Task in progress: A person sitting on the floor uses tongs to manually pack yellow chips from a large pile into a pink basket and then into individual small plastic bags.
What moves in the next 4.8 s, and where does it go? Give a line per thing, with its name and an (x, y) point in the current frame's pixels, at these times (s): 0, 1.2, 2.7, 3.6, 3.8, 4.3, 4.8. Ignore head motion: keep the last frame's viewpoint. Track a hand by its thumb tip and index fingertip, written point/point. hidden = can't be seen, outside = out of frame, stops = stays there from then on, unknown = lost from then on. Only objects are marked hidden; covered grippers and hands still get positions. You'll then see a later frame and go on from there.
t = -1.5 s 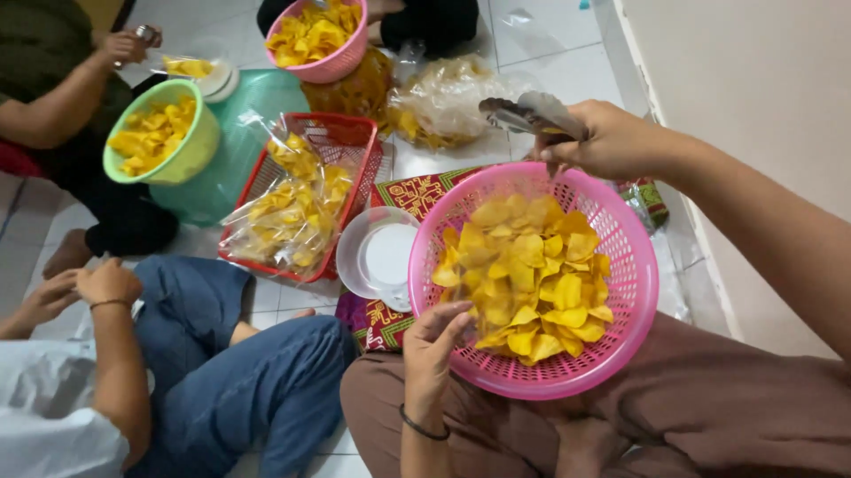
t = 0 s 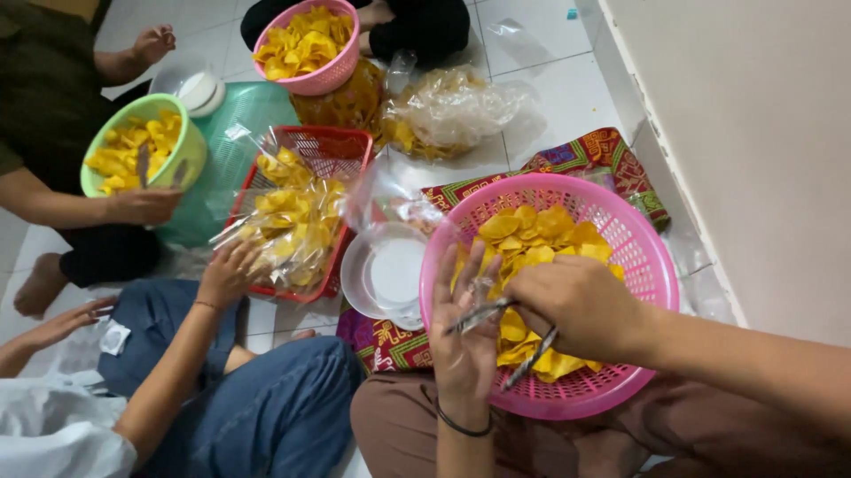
metal tongs: (512, 332) (518, 292) (504, 282) (536, 205) (515, 235) (543, 237) (553, 196)
small clear plastic bag: (419, 232) (445, 280) (428, 287) (463, 275) (471, 284) (490, 297) (492, 287)
left hand: (471, 298)/(453, 247) (478, 306)/(422, 261) (477, 315)/(438, 264) (452, 308)/(457, 303) (514, 323)/(518, 322) (426, 309)/(430, 288) (394, 308)/(393, 293)
right hand: (525, 311)/(519, 298) (543, 312)/(554, 314) (527, 304)/(528, 281) (513, 262)/(532, 262) (507, 295)/(506, 287) (565, 280)/(548, 279) (554, 248)/(540, 244)

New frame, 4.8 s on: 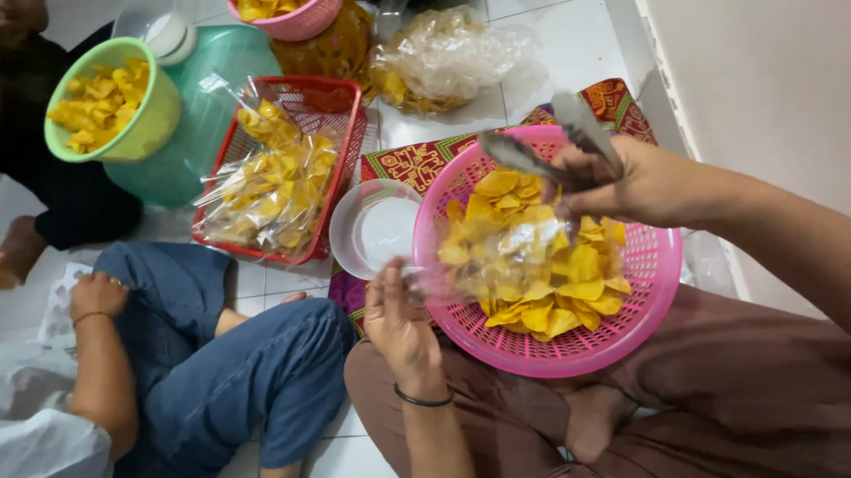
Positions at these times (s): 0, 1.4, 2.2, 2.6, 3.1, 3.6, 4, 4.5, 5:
metal tongs: (565, 155) (523, 285) (522, 283) (519, 276) (543, 223) (512, 302) (502, 315) (503, 240) (500, 310)
small clear plastic bag: (495, 255) (461, 276) (456, 269) (447, 276) (499, 242) (446, 283) (443, 289) (461, 267) (435, 265)
left hand: (391, 276)/(390, 260) (393, 277)/(373, 230) (421, 284)/(412, 240) (448, 300)/(436, 257) (509, 305)/(498, 257) (435, 285)/(426, 255) (455, 284)/(441, 251) (459, 277)/(470, 257) (453, 274)/(450, 247)
right hand: (564, 213)/(548, 209) (536, 336)/(527, 335) (522, 332)/(517, 326) (513, 317)/(506, 309) (524, 257)/(511, 206) (538, 294)/(506, 244) (546, 319)/(528, 286) (517, 274)/(503, 211) (518, 278)/(474, 252)

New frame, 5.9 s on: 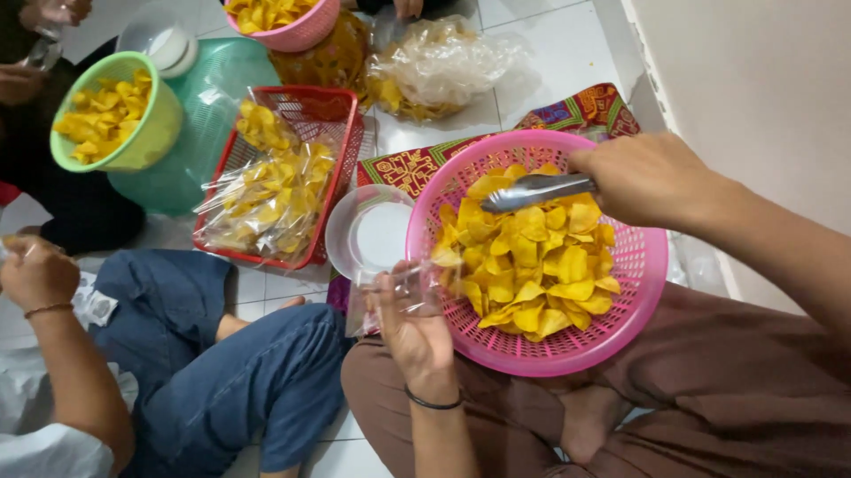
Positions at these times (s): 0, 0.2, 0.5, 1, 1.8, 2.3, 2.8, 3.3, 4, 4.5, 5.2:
metal tongs: (552, 189) (573, 212) (610, 196) (600, 236) (584, 222) (536, 264) (497, 266) (505, 247) (500, 256) (539, 252) (570, 314)
small clear plastic bag: (406, 292) (409, 294) (424, 294) (441, 291) (436, 287) (444, 286) (493, 292) (492, 274) (478, 271) (500, 263) (528, 318)
small yellow chip: hidden hidden hidden hidden (481, 266) (468, 290) (454, 286) (444, 267) (435, 263) (470, 254) (489, 316)
left hand: (386, 284)/(387, 269) (388, 289)/(387, 271) (402, 284)/(402, 267) (415, 278)/(415, 266) (420, 282)/(428, 264) (423, 282)/(436, 255) (492, 274)/(510, 263) (508, 279)/(539, 258) (505, 281)/(533, 272) (533, 303)/(449, 247) (521, 313)/(498, 288)
right hand: (603, 181)/(595, 185) (569, 232)/(647, 214) (612, 219)/(666, 187) (612, 250)/(642, 226) (618, 238)/(592, 205) (561, 259)/(563, 243) (536, 266)/(526, 250) (542, 253)/(528, 232) (527, 265)/(500, 227) (570, 255)/(560, 235) (578, 360)/(556, 307)

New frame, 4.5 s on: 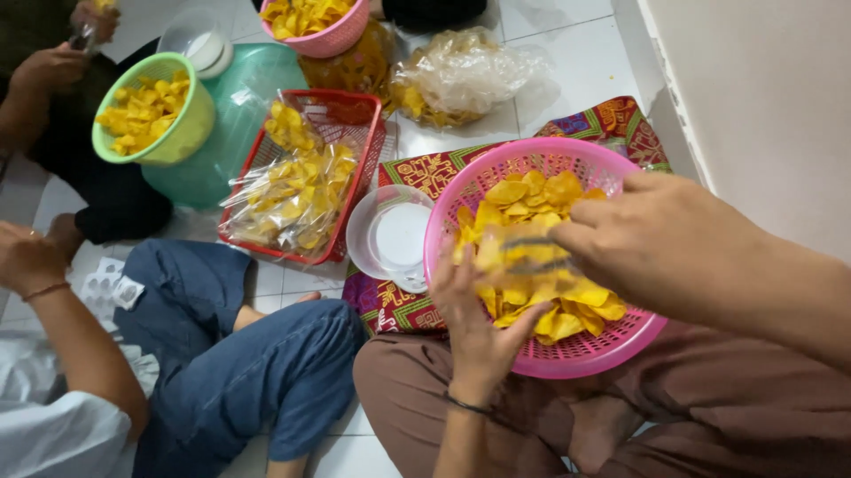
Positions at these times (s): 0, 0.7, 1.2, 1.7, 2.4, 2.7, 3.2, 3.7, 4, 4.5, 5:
metal tongs: (558, 252) (592, 311) (693, 87) (589, 208) (621, 256) (617, 272) (622, 272) (672, 285) (713, 303) (624, 301) outside
small clear plastic bag: (519, 263) (545, 318) (437, 256) (461, 295) (463, 324) (468, 315) (426, 318) (426, 309) (449, 321) (487, 289) (528, 343)
small yellow chip: (489, 252) (506, 315) (449, 298) (466, 337) (471, 368) (479, 360) (442, 366) (445, 353) (466, 365) (496, 346) (486, 398)
left hand: (550, 304)/(470, 245) (538, 313)/(516, 288) (467, 283)/(459, 283) (487, 309)/(483, 309) (496, 336)/(491, 333) (509, 337)/(499, 329) (458, 343)/(455, 338) (458, 326)/(456, 327) (484, 336)/(482, 337) (520, 321)/(515, 318) (510, 382)/(494, 371)
right hand: (591, 257)/(581, 236) (598, 357)/(579, 304) (839, 19)/(798, 57) (577, 201)/(589, 198) (608, 261)/(616, 237) (585, 288)/(597, 255) (596, 295)/(617, 244) (636, 291)/(684, 271) (662, 296)/(693, 289) (588, 317)/(601, 299) outside

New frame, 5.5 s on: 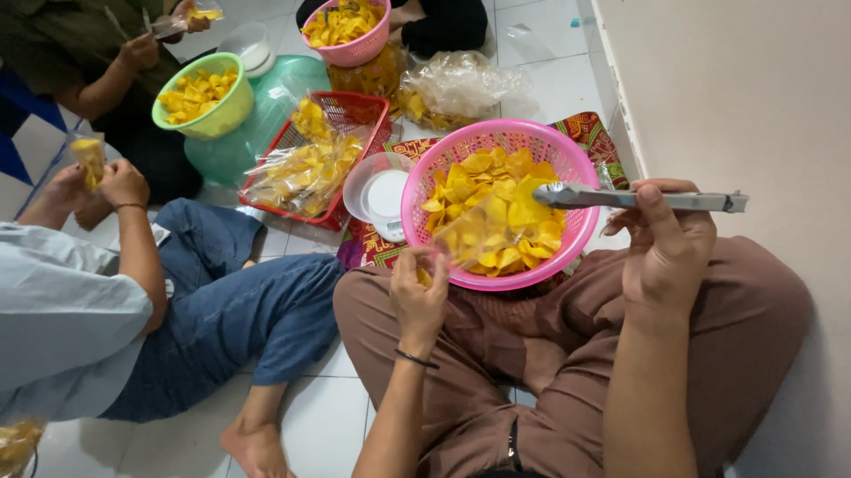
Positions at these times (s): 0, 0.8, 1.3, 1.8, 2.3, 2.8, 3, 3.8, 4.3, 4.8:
metal tongs: (638, 199) (595, 235) (606, 238) (624, 239) (666, 196) (501, 248) (507, 253) (501, 254) (505, 249) (533, 224)
small clear plastic bag: (459, 239) (503, 268) (533, 288) (559, 296) (511, 298) (507, 304) (506, 303) (513, 310) stops
small yellow chip: (424, 276) (481, 303) (504, 321) (525, 344) (512, 359) (510, 358) (509, 358) (514, 366) stops
large yellow chip: (528, 202) (490, 271) (517, 296) (543, 316) (505, 312) (502, 312) (502, 312) (508, 318) stops
left hand: (444, 259)/(433, 255) (518, 295)/(478, 252) (537, 316)/(513, 283) (556, 342)/(539, 312) (521, 324)/(509, 312) (517, 324)/(507, 313) (516, 325)/(506, 313) (523, 331)/(513, 320) stops
right hand: (648, 191)/(648, 188) (578, 245)/(589, 218) (586, 241)/(600, 220) (612, 237)/(626, 209) (668, 197)/(700, 181) (487, 255)/(512, 226) (492, 265)/(511, 239) (488, 269)/(511, 234) (488, 264)/(505, 234) (513, 228)/(541, 197)

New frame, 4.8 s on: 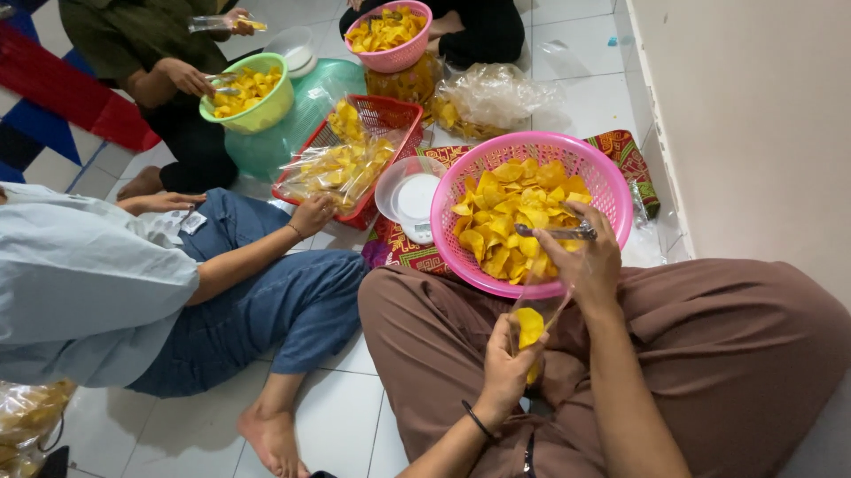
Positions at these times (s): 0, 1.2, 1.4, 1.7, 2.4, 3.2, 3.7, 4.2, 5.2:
metal tongs: (558, 231) (545, 252) (544, 252) (562, 235) (575, 221) (556, 228) (570, 222) (586, 219) (572, 234)
small clear plastic bag: (536, 311) (536, 313) (534, 315) (536, 312) (535, 310) (533, 309) (534, 308) (542, 312) (518, 314)
right hand: (538, 234)/(569, 205) (521, 263)/(545, 245) (524, 267)/(550, 247) (540, 236)/(548, 235) (555, 225)/(564, 211) (540, 231)/(555, 214) (550, 230)/(581, 204) (562, 226)/(594, 200) (552, 236)/(560, 226)

